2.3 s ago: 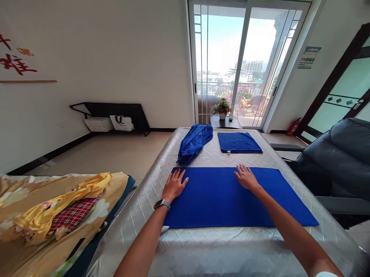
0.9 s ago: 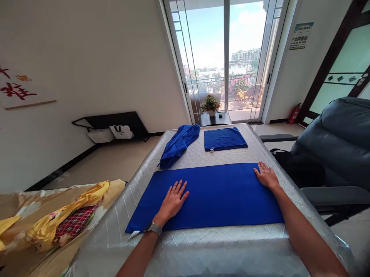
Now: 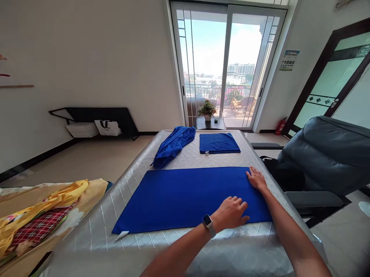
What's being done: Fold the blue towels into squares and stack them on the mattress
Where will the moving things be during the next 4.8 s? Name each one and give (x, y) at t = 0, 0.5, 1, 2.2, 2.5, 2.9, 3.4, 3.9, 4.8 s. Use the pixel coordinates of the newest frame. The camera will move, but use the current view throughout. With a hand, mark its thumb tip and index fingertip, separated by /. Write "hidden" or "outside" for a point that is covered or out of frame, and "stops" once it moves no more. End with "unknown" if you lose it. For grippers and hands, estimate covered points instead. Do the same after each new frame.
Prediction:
blue towel: (197, 197) (198, 195) (191, 198) (172, 204) (169, 203) (152, 194) (186, 192) (256, 198) (196, 193)
left hand: (251, 220)/(245, 209) (276, 219)/(271, 217) (229, 207)/(228, 209) (108, 234)/(111, 231) (109, 233)/(113, 234) (77, 210)/(79, 199) (117, 170)/(118, 163) (241, 237)/(241, 219) (158, 217)/(161, 217)
right hand: (247, 172)/(250, 167) (252, 168)/(252, 168) (244, 161)/(240, 161) (144, 176)/(143, 176) (144, 166)/(142, 166) (177, 150)/(176, 148) (232, 144)/(232, 141) (274, 132)/(279, 129) (230, 218)/(227, 219)

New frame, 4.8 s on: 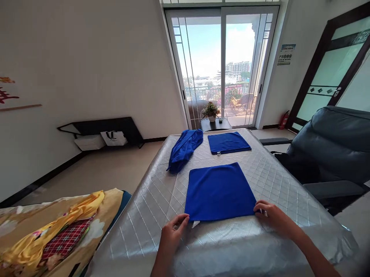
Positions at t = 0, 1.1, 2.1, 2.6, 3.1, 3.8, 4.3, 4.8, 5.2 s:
blue towel: (219, 192) (216, 210) (215, 182) (215, 191) stops
left hand: (189, 217)/(190, 217) (162, 193)/(163, 188) (188, 205)/(187, 207) (182, 219)/(183, 218) (227, 200)/(228, 194) (198, 219)/(186, 205) (221, 195)/(216, 185) (204, 195)/(196, 186) (195, 201)/(186, 192)
right hand: (256, 212)/(253, 214) (271, 181)/(265, 173) (252, 199)/(248, 199) (255, 211)/(250, 211) (239, 197)/(238, 189) (237, 201)/(240, 189) (232, 183)/(234, 174) (231, 182)/(234, 173) (229, 176)/(231, 168)

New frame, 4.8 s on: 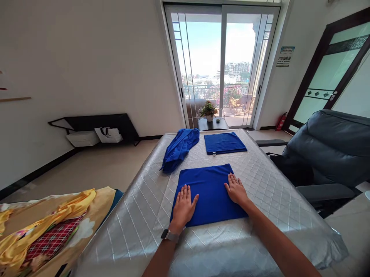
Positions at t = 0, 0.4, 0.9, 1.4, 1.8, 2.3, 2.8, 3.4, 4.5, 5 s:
left hand: (197, 196)/(190, 186) (187, 202)/(179, 192) (227, 177)/(225, 169) (189, 175)/(183, 170) (188, 175)/(181, 170) (188, 176)/(181, 170) (230, 172)/(227, 166) (190, 176)/(184, 170) (227, 177)/(223, 170) (195, 186)/(188, 178)
right hand: (226, 183)/(229, 174) (224, 177)/(226, 169) (224, 173)/(224, 165) (223, 171)/(224, 164) (222, 171)/(224, 165) (223, 171)/(225, 164) (226, 173)/(225, 165) (224, 171)/(225, 164) (225, 179)/(226, 170) (224, 177)/(226, 169)

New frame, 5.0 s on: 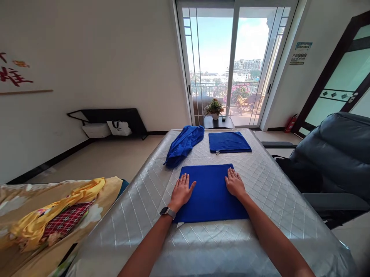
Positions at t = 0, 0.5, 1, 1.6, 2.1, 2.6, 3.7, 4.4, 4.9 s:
left hand: (196, 183)/(189, 175) (191, 186)/(184, 177) (229, 193)/(225, 181) (196, 201)/(191, 187) (189, 205)/(182, 190) (238, 208)/(234, 193) (187, 212)/(178, 199) (220, 189)/(215, 178) (191, 190)/(184, 180)
right hand: (226, 177)/(229, 170) (228, 184)/(230, 175) (229, 192)/(231, 181) (229, 191)/(232, 181) (231, 201)/(234, 189) (233, 206)/(234, 193) (227, 184)/(229, 174) stops

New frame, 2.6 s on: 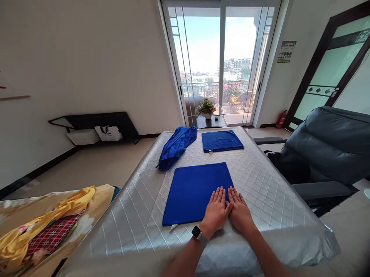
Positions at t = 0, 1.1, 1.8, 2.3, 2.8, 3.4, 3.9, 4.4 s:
left hand: (231, 205)/(227, 190) (181, 213)/(172, 201) (213, 187)/(208, 177) (184, 191)/(177, 182) (186, 186)/(176, 179) (208, 172)/(203, 166) (186, 173)/(179, 168) (186, 171)/(179, 166)
right hand: (227, 203)/(227, 190) (220, 182)/(222, 172) (220, 183)/(223, 174) (219, 183)/(223, 174) (217, 170)/(221, 163) (218, 170)/(221, 163) (218, 170)/(221, 163) (218, 173)/(222, 166)

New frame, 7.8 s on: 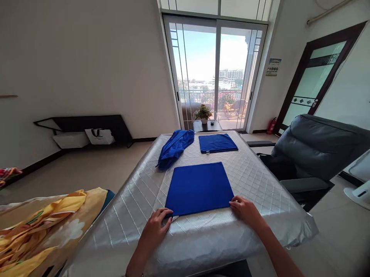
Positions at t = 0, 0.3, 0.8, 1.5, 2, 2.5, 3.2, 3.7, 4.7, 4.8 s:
blue towel: (199, 187) (200, 185) (204, 176) (222, 162) (216, 125) (216, 139) (216, 139) stops
right hand: (232, 204)/(228, 206) (233, 197)/(228, 197) (241, 183)/(234, 178) (243, 132)/(241, 134) (234, 120)/(234, 123) (235, 146)/(232, 145) (234, 145)/(232, 145) (235, 149)/(234, 148) stops

